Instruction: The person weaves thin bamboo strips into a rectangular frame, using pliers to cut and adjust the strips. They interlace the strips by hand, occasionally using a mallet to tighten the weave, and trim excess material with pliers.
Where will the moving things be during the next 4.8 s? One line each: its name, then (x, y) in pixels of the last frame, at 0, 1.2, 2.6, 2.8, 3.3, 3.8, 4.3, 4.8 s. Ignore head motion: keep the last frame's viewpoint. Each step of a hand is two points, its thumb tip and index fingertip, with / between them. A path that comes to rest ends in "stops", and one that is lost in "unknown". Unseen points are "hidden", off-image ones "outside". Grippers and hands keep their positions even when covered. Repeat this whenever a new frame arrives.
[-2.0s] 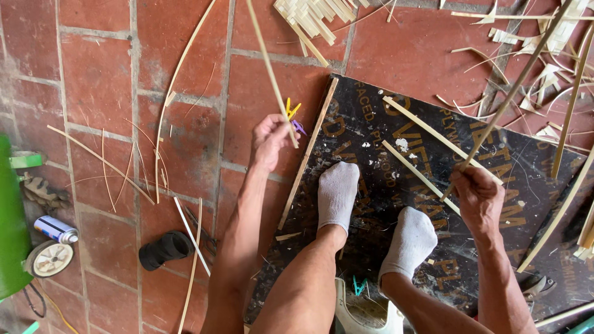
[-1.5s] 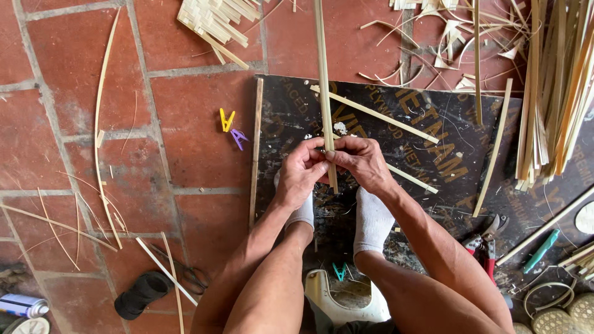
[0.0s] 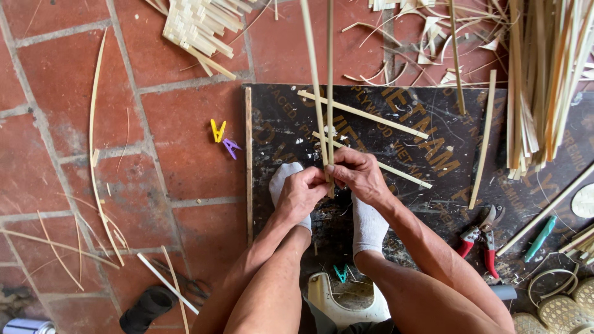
bundle of bamboo strips: (326, 97) hidden (291, 75) (304, 63) outside (417, 1) (402, 16) (359, 94)
left hand: (329, 186)/(328, 182) (101, 201)/(93, 201) (293, 104)/(290, 96) (309, 99)/(311, 92) outside (129, 2)/(126, 2) (185, 46)/(187, 37) (315, 98)/(321, 89)
right hand: (329, 168)/(329, 169) (402, 75)/(399, 75) (306, 145)/(301, 140) (323, 140)/(317, 134) (396, 87)/(390, 86) (393, 87)/(387, 85) (381, 92)/(377, 87) (345, 145)/(342, 136)

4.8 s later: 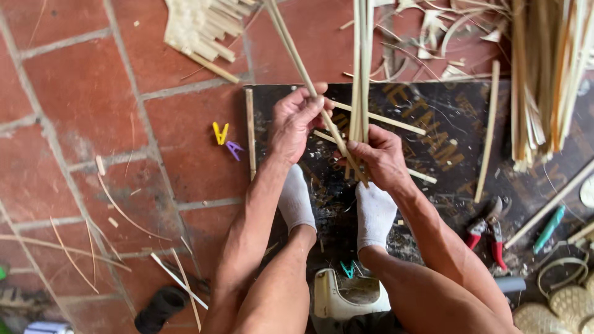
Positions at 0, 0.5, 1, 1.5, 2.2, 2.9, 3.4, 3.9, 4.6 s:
bundle of bamboo strips: (361, 93) (380, 116) (372, 125) (383, 128) (379, 117) (451, 97) (477, 89) (463, 95) (448, 93)
long thin bamboo strip: hidden hidden hidden (347, 70) (351, 70) (351, 83) (338, 32) (365, 69) (376, 18)
left hand: (317, 99)/(323, 90) (346, 139)/(350, 134) (355, 138)/(357, 139) (360, 148)/(357, 145) (368, 135)/(368, 135) (346, 119)/(352, 121) (346, 84)/(347, 76) (367, 110)/(370, 105) (391, 58)/(375, 11)
right hand: (349, 144)/(345, 135) (358, 178)/(357, 169) (362, 182)/(356, 167) (374, 180)/(371, 174) (382, 194)/(377, 188) (418, 180)/(417, 172) (422, 189)/(419, 180) (419, 183)/(415, 174) (409, 184)/(403, 175)

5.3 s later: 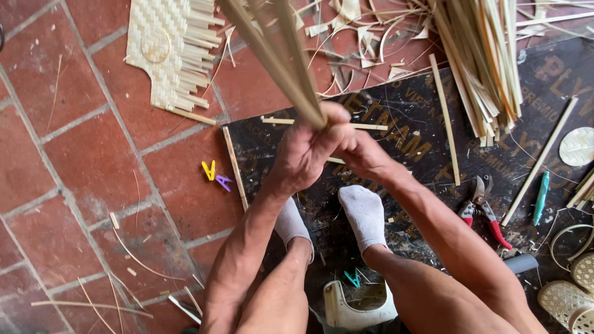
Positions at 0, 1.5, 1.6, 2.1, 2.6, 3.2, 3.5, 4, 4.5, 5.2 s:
bundle of bamboo strips: (292, 79) (267, 97) (273, 104) (295, 123) (271, 104) (283, 106) (310, 100) (386, 128) (334, 107) (317, 109)
straight bamboo measuring strip: (539, 161) (539, 161) (539, 161) (539, 161) (539, 161) (539, 161) (539, 161) (539, 161) (539, 161) outside
left hand: (336, 132)/(346, 120) (259, 100)/(275, 90) (260, 101)/(278, 92) (273, 95)/(284, 88) (306, 138)/(313, 127) (320, 147)/(328, 143) (314, 113)/(330, 109) (359, 153)/(362, 140) (329, 148)/(337, 145) (318, 140)/(327, 136)
right hand: (327, 141)/(318, 135) (318, 220)/(320, 236) (326, 216)/(322, 228) (345, 194)/(334, 200) (319, 155)/(323, 151) (323, 165)/(324, 159) (328, 211)/(325, 200) (377, 129)/(369, 134) (525, 198)/(531, 198) outside

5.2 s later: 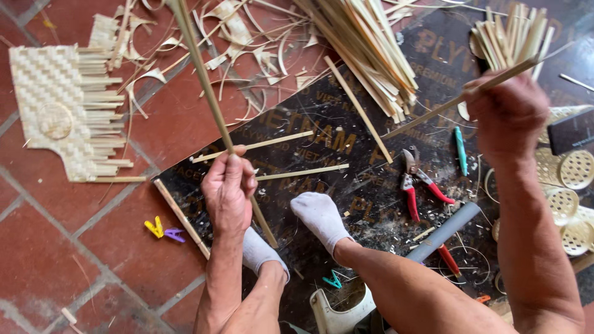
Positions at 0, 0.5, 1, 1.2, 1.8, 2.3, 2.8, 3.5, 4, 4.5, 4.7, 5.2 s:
bundle of bamboo strips: (223, 130) (221, 149) (220, 144) (229, 140) (224, 120) (241, 121) (228, 125) (173, 139) (193, 132) (190, 128) (204, 125) (238, 116)
straight bamboo measuring strip: (464, 96) (329, 128) (304, 137) (296, 140) (254, 140) (271, 148) (264, 145) (437, 129) stops
short flat bamboo strip: (297, 173) (297, 173) (297, 173) (297, 173) (297, 173) (297, 173) (297, 173) (297, 173) (285, 176) (281, 178) (267, 135) (252, 144)
left hand: (234, 157)/(243, 151) (223, 156)/(235, 150) (223, 155)/(235, 146) (232, 151)/(242, 141) (233, 136)/(237, 117) (246, 153)/(251, 140) (227, 147)/(237, 135) (184, 156)/(189, 142) (205, 153)/(211, 140) (203, 147)/(208, 133) (221, 145)/(225, 131) (237, 152)/(236, 136)
right hand: (474, 88)/(469, 94) (338, 91)/(330, 83) (305, 127)/(297, 114) (293, 127)/(286, 117) (254, 147)/(247, 136) (262, 164)/(257, 150) (265, 163)/(259, 154) (428, 146)/(434, 149) (311, 182)/(306, 170) (296, 183)/(287, 178) (270, 151)/(265, 145) (258, 164)/(252, 156)

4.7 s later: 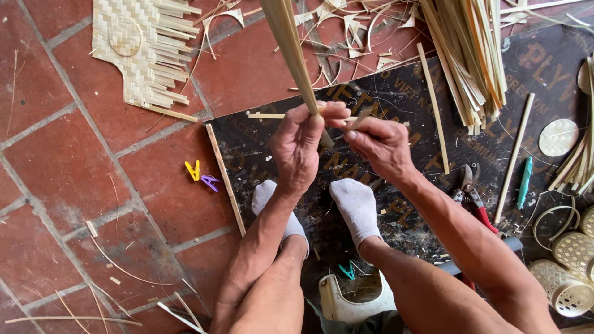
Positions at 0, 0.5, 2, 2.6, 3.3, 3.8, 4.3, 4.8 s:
bundle of bamboo strips: (306, 93) (329, 91) (404, 137) (402, 168) (397, 159) (309, 176) (320, 162) (308, 184)
short flat bamboo strip: (358, 121) (315, 132) hidden hidden hidden hidden hidden hidden
red-handled pruning shears: (471, 197) (471, 197) (477, 206) (395, 199) (380, 189) (390, 203) (393, 215) (393, 215)
left hand: (317, 120)/(325, 105) (326, 130)/(331, 113) (365, 165)/(368, 166) (376, 179)/(378, 182) (364, 173)/(368, 175) (334, 158)/(337, 161) (344, 131)/(350, 128) (331, 160)/(335, 159)
right hand: (348, 137)/(342, 128) (326, 146)/(322, 136) (459, 215)/(475, 193) (387, 212)/(389, 187) (376, 208)/(375, 192) (389, 220)/(392, 196) (422, 173)/(420, 169) (454, 140)/(453, 143)

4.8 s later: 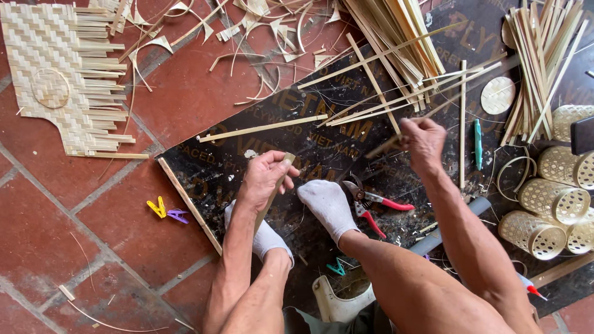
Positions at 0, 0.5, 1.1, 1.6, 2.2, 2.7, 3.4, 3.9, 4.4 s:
bundle of bamboo strips: (273, 190) (274, 198) (264, 206) (262, 206) (259, 203) (231, 196) (274, 172) (270, 155) (303, 158)
short flat bamboo strip: hidden hidden hidden hidden hidden hidden (271, 156) (359, 120) (368, 116)
bunch of bamboo offcuts: (408, 96) (401, 92) (402, 92) (421, 80) (383, 44) (210, 81) (205, 82) stops
left hand: (289, 161)/(293, 160) (290, 167)/(294, 165) (278, 172)/(283, 170) (274, 170)/(279, 169) (271, 168)/(276, 167) (228, 151)/(235, 150) (236, 118)/(243, 115) (246, 101)/(252, 98) (357, 128)/(361, 118)
right hand: (403, 115)/(403, 118) (374, 85)/(367, 109) (387, 97)/(386, 93) (392, 92)/(391, 93) (347, 63)/(348, 53) (201, 77)/(185, 64) (278, 165)/(279, 170) (361, 126)/(358, 125) (373, 125)/(370, 114)

